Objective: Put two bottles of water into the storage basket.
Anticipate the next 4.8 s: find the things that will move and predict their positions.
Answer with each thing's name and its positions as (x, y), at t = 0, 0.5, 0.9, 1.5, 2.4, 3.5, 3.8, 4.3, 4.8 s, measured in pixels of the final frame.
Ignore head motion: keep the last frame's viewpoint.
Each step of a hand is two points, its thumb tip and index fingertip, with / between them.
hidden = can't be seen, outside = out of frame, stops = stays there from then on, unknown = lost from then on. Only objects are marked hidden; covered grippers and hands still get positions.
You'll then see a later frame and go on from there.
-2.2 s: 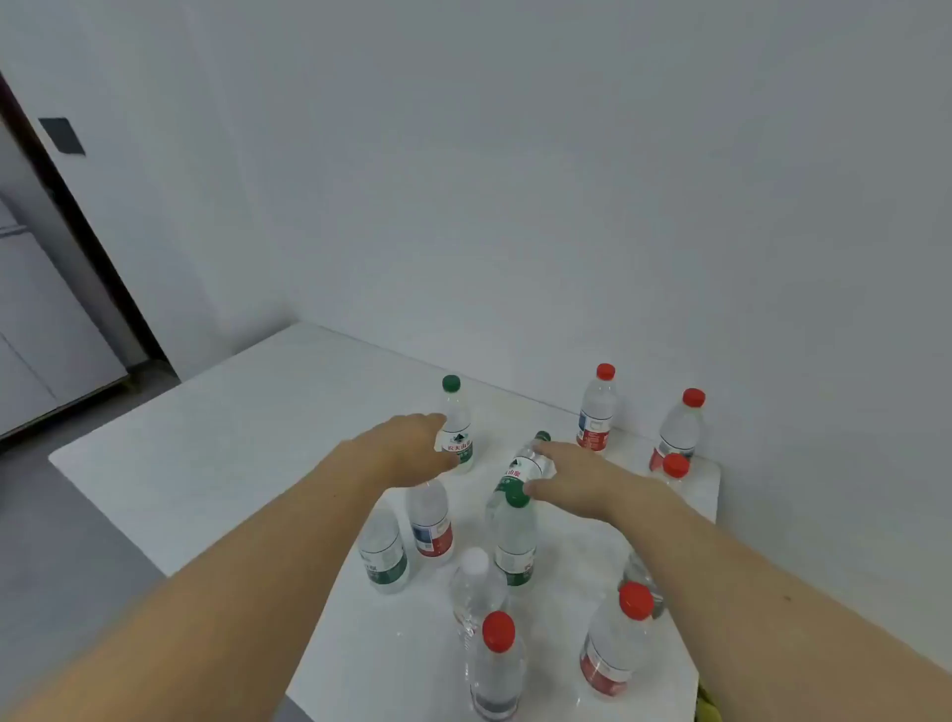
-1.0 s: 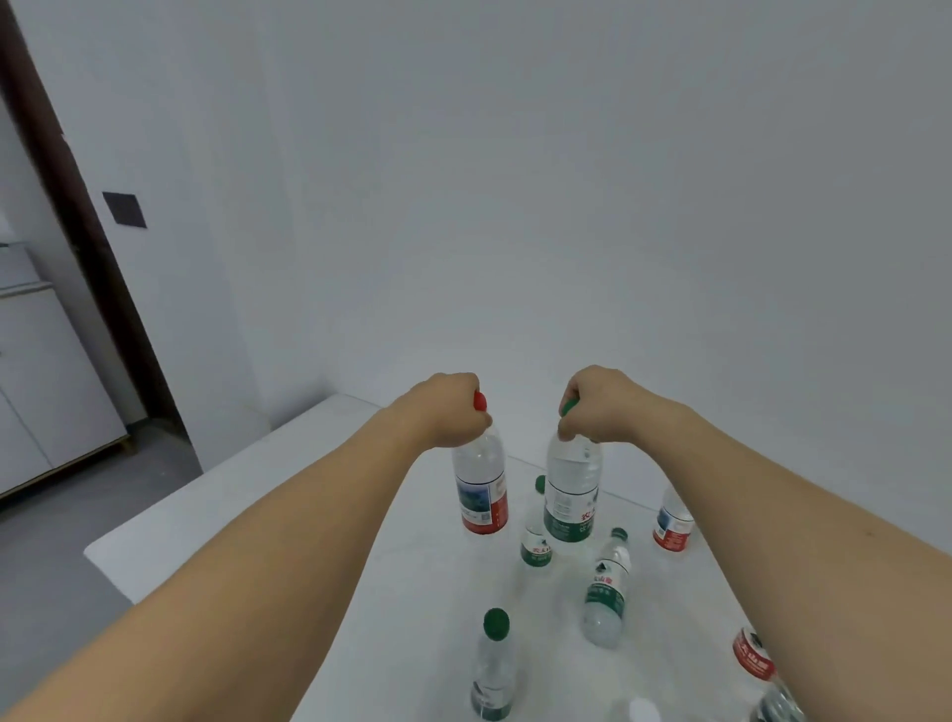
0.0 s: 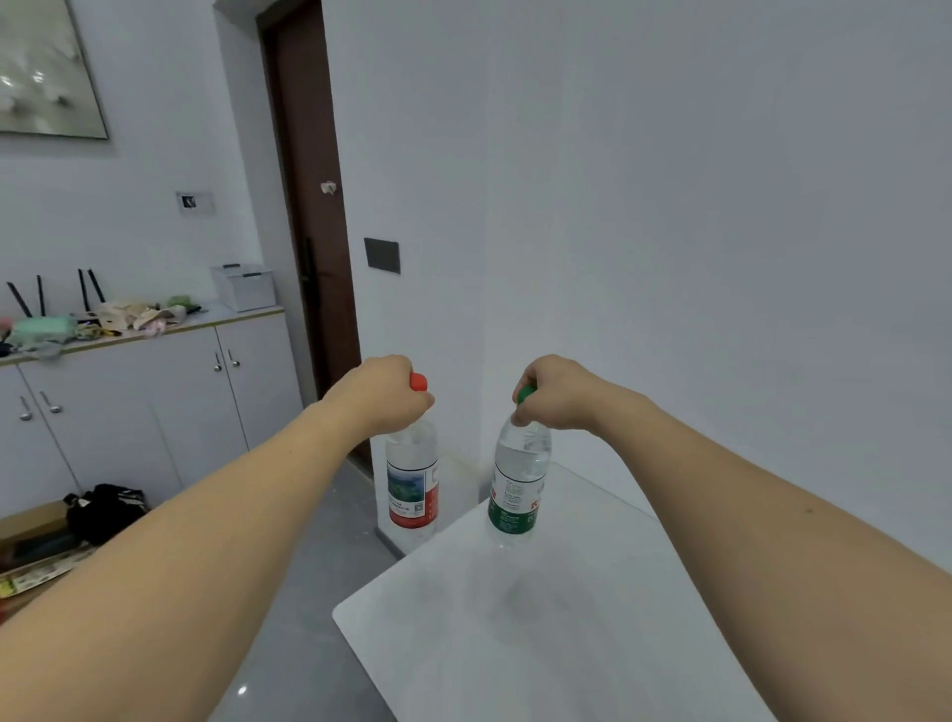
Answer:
red-capped water bottle with blue and red label: (412, 462) (295, 386) (214, 341) (188, 304) (196, 267) (215, 237) (211, 233) (221, 254) (230, 265)
green-capped water bottle with green label: (519, 469) (372, 386) (287, 353) (252, 317) (241, 277) (244, 243) (239, 240) (244, 264) (249, 272)
left hand: (430, 393)/(409, 392) (311, 341)/(293, 343) (240, 303)/(228, 304) (202, 277)/(193, 278) (206, 249)/(199, 250) (216, 222)/(210, 225) (212, 219)/(206, 221) (227, 247)/(222, 248) (237, 258)/(234, 259)
right hand: (517, 417)/(522, 411) (371, 350)/(376, 344) (292, 320)/(301, 318) (255, 290)/(266, 290) (240, 258)/(240, 257) (243, 229)/(244, 227) (238, 227)/(239, 225) (243, 251)/(242, 249) (245, 258)/(246, 255)

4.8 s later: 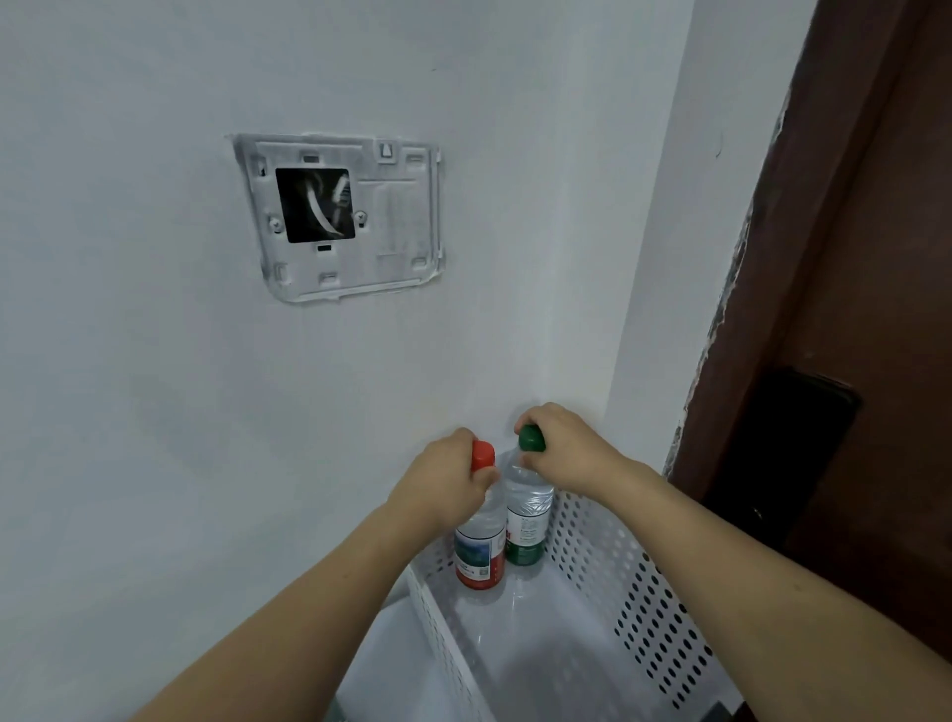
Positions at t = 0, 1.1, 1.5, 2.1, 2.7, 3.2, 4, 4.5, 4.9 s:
red-capped water bottle with blue and red label: (480, 527) (502, 567) stops
green-capped water bottle with green label: (527, 505) (562, 543) stops
left hand: (495, 463)/(476, 455) outside unknown
right hand: (520, 454)/(516, 428) outside unknown

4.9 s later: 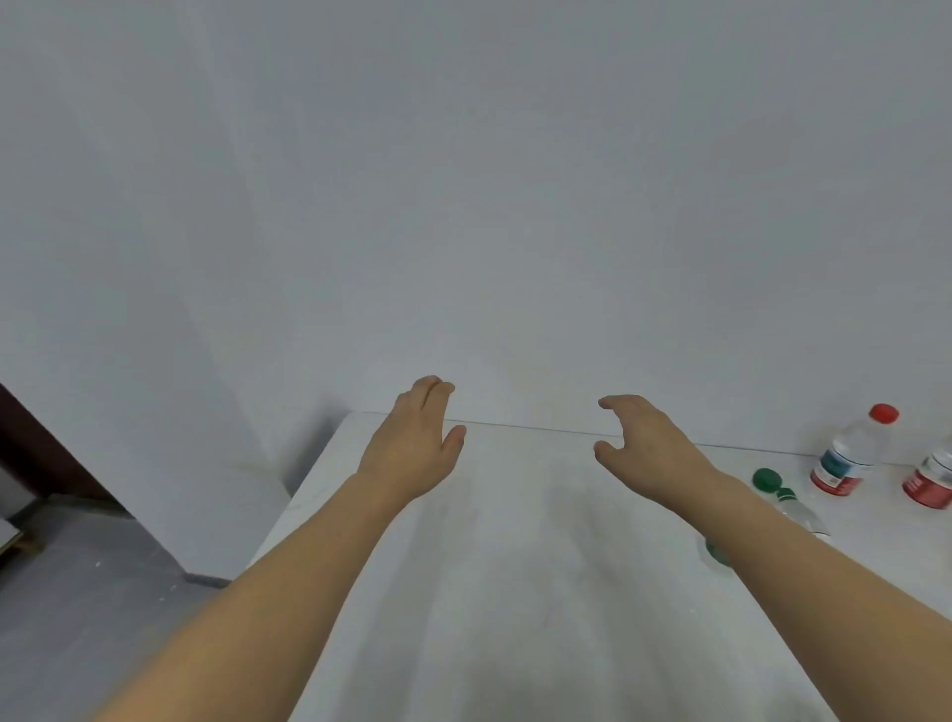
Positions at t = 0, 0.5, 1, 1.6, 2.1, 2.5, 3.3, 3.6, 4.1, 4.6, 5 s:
green-capped water bottle with green label: hidden outside outside (870, 721) (767, 581) (527, 527) outside outside outside outside outside
green-capped water bottle with green label: (748, 511) (748, 511) (760, 523) (786, 489) (835, 501) (631, 474) (45, 486) outside outside outside outside
left hand: (458, 424)/(447, 385) (658, 500)/(636, 467) (818, 649)/(785, 592) (908, 702)/(900, 666) (784, 536)/(773, 516) (547, 451)/(537, 437) outside outside outside outside outside
right hand: (599, 441)/(601, 398) (788, 471)/(779, 433) (756, 491)/(749, 480) (791, 448)/(790, 446) (820, 422)/(834, 439) (617, 389)/(621, 403) outside outside outside outside outside

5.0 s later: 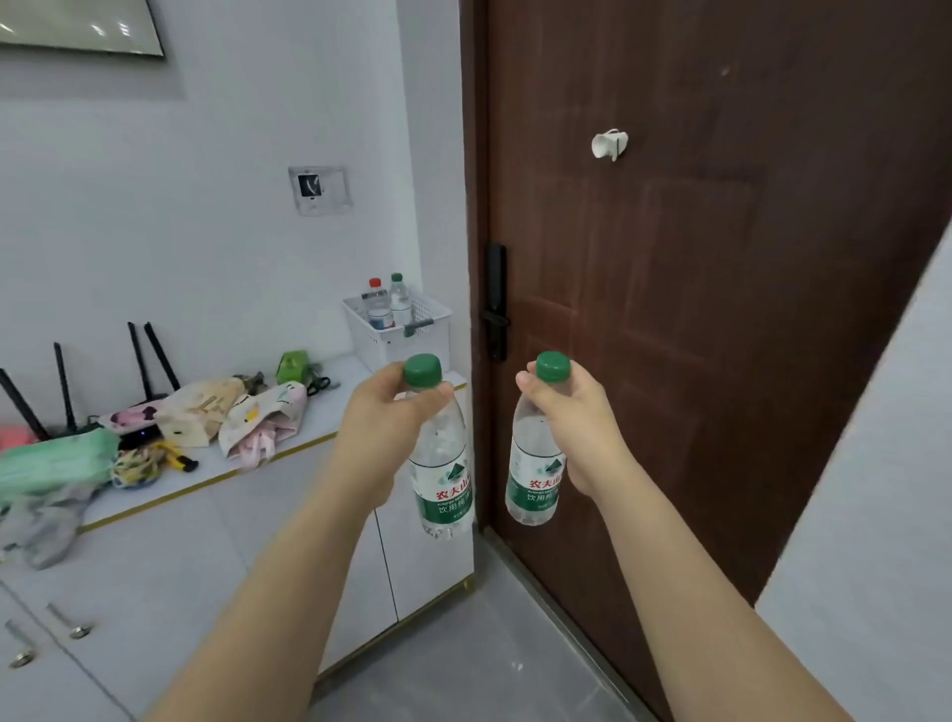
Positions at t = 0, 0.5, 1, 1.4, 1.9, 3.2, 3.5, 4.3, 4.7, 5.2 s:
green-capped water bottle with green label: (439, 451) (373, 309) (370, 260) (383, 295) (388, 308) (383, 313) (383, 313) hidden hidden hidden
green-capped water bottle with green label: (538, 444) (441, 310) (418, 264) (409, 295) (410, 308) (405, 308) (405, 308) hidden hidden hidden
left hand: (450, 379)/(444, 365) (377, 271)/(372, 262) (365, 233)/(364, 228) (388, 276)/(386, 269) (393, 289)/(390, 287) (448, 265)/(451, 252) (503, 281)/(510, 257) (752, 401)/(758, 349) outside unknown
right hand: (519, 371)/(524, 364) (432, 266)/(438, 263) (411, 230)/(417, 228) (392, 269)/(400, 275) (404, 287)/(407, 284) (494, 281)/(514, 261) (545, 302)/(572, 278) (906, 504)/outside outside unknown

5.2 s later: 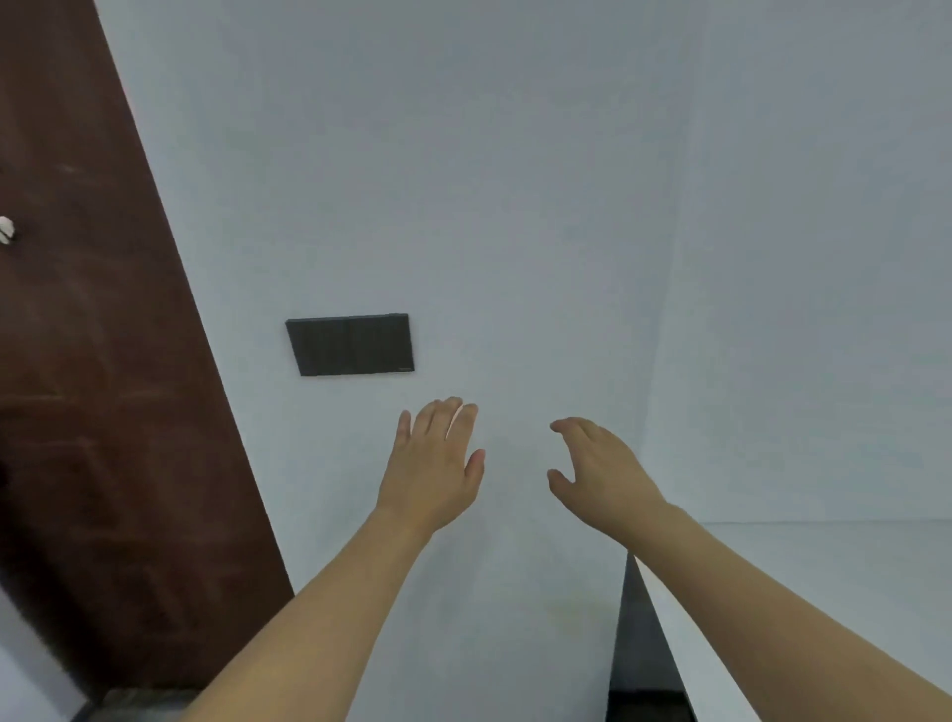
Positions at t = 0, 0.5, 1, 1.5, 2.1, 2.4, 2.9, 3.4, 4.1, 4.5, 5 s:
left hand: (475, 450)/(464, 411) (691, 487)/(658, 441) (948, 505)/(877, 462) outside outside outside outside outside outside outside outside
right hand: (552, 465)/(553, 419) (822, 500)/(796, 449) outside outside outside outside outside outside outside outside outside

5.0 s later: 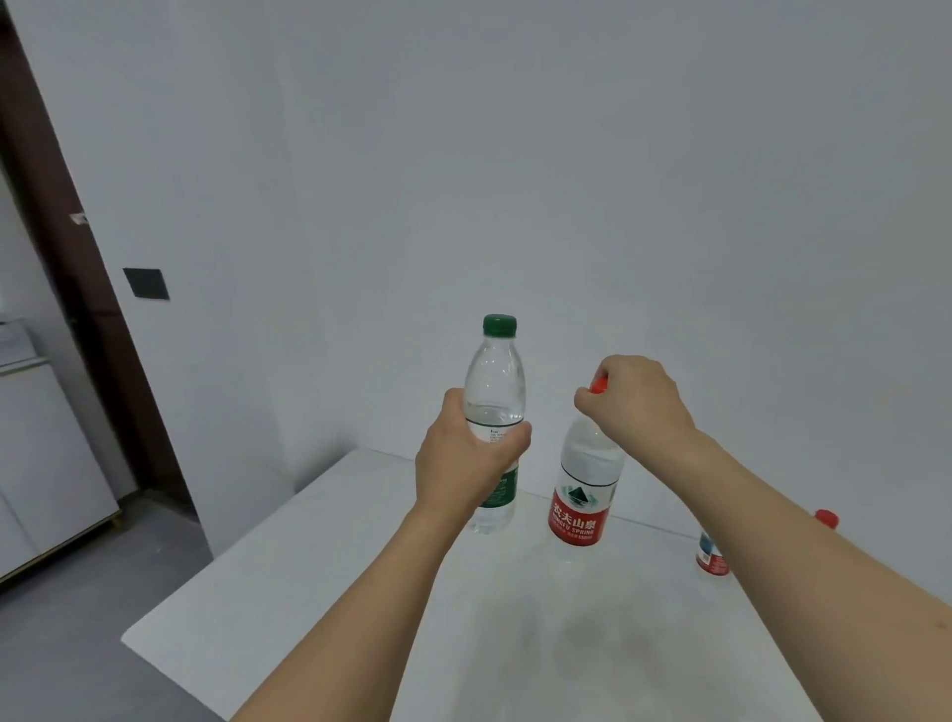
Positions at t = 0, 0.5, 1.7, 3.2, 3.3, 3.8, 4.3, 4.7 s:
green-capped water bottle with green label: (494, 426) (306, 429) outside outside outside outside outside outside
red-capped water bottle with red label: (588, 472) (401, 452) (19, 380) outside outside outside outside outside
left hand: (523, 426)/(488, 408) (324, 426)/(296, 414) outside outside outside outside outside outside
right hand: (586, 391)/(597, 397) (402, 385)/(418, 387) (30, 341)/(44, 341) outside outside outside outside outside

